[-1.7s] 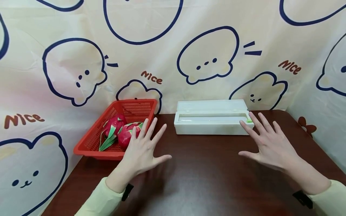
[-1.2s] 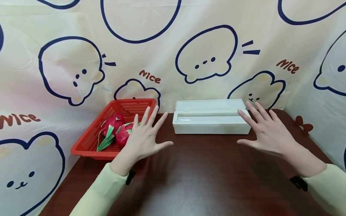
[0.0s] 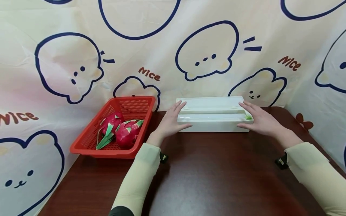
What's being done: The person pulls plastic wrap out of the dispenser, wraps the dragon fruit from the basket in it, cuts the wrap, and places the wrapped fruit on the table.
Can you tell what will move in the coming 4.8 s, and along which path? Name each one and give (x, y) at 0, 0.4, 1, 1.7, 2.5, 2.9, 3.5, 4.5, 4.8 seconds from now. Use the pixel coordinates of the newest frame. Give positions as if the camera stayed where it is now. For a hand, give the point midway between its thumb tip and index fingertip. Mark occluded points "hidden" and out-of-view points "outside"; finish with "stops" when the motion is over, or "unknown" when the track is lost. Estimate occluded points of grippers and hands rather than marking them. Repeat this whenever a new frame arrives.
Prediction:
clear plastic wrap sheet: (213, 116) (213, 116) (213, 116) (212, 115) (211, 113) (211, 112) (212, 109) (212, 101) (213, 100)
left hand: (185, 113) (183, 116) (182, 116) (183, 114) (183, 113) (182, 110) (182, 105) (180, 90) (180, 86)
right hand: (235, 114) (234, 115) (234, 116) (234, 114) (234, 110) (235, 108) (236, 102) (242, 86) (243, 81)

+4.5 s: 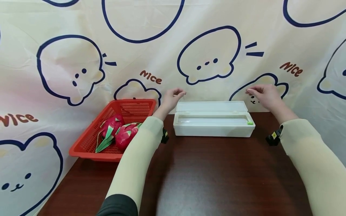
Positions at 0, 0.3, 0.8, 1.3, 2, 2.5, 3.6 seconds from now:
clear plastic wrap sheet: (215, 105) (216, 104) (217, 100) (218, 97) (218, 91) (219, 87) (220, 80)
left hand: (182, 93) (182, 89) (182, 81) (181, 73) (181, 62) (180, 54) (180, 39)
right hand: (244, 90) (246, 86) (249, 77) (252, 68) (256, 55) (261, 46) (271, 31)

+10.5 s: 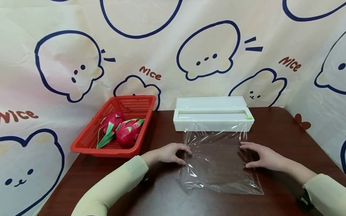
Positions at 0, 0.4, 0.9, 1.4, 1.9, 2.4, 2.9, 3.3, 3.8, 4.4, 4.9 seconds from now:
left hand: (185, 159) (184, 161) (178, 149) (151, 128) (125, 115) (122, 115) (126, 123) (128, 127) (130, 128) (132, 128) (128, 124)
right hand: (238, 156) (243, 161) stops

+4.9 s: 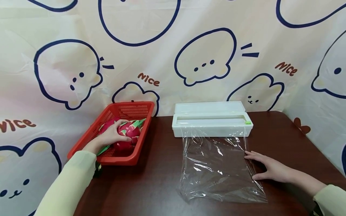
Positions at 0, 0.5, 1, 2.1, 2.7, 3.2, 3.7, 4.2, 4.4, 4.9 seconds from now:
pink dragon fruit: (127, 134) (126, 124) (140, 115) (201, 132) (214, 148) (215, 151) stops
left hand: (127, 130) (122, 120) (136, 111) (198, 130) (212, 146) (213, 149) (217, 153) (211, 148) (200, 143) (183, 183)
right hand: (244, 167) (244, 167) (244, 167) (244, 166) (245, 166) (244, 167) (249, 167) (252, 162) (254, 164) (255, 190)

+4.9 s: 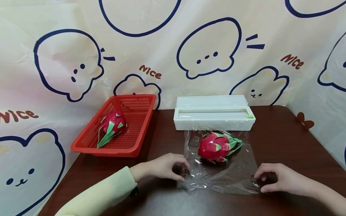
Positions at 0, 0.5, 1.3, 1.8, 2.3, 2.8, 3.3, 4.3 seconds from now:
clear plastic wrap sheet: (220, 160) (219, 160) (220, 158) (219, 155) (219, 148) (220, 148) (220, 145) (217, 143)
left hand: (184, 176) (180, 185) (178, 176) (178, 171) (180, 161) (187, 158) (184, 153) (206, 131)
right hand: (255, 184) (256, 194) (258, 184) (256, 184) (256, 161) (256, 158) (258, 157) (223, 133)

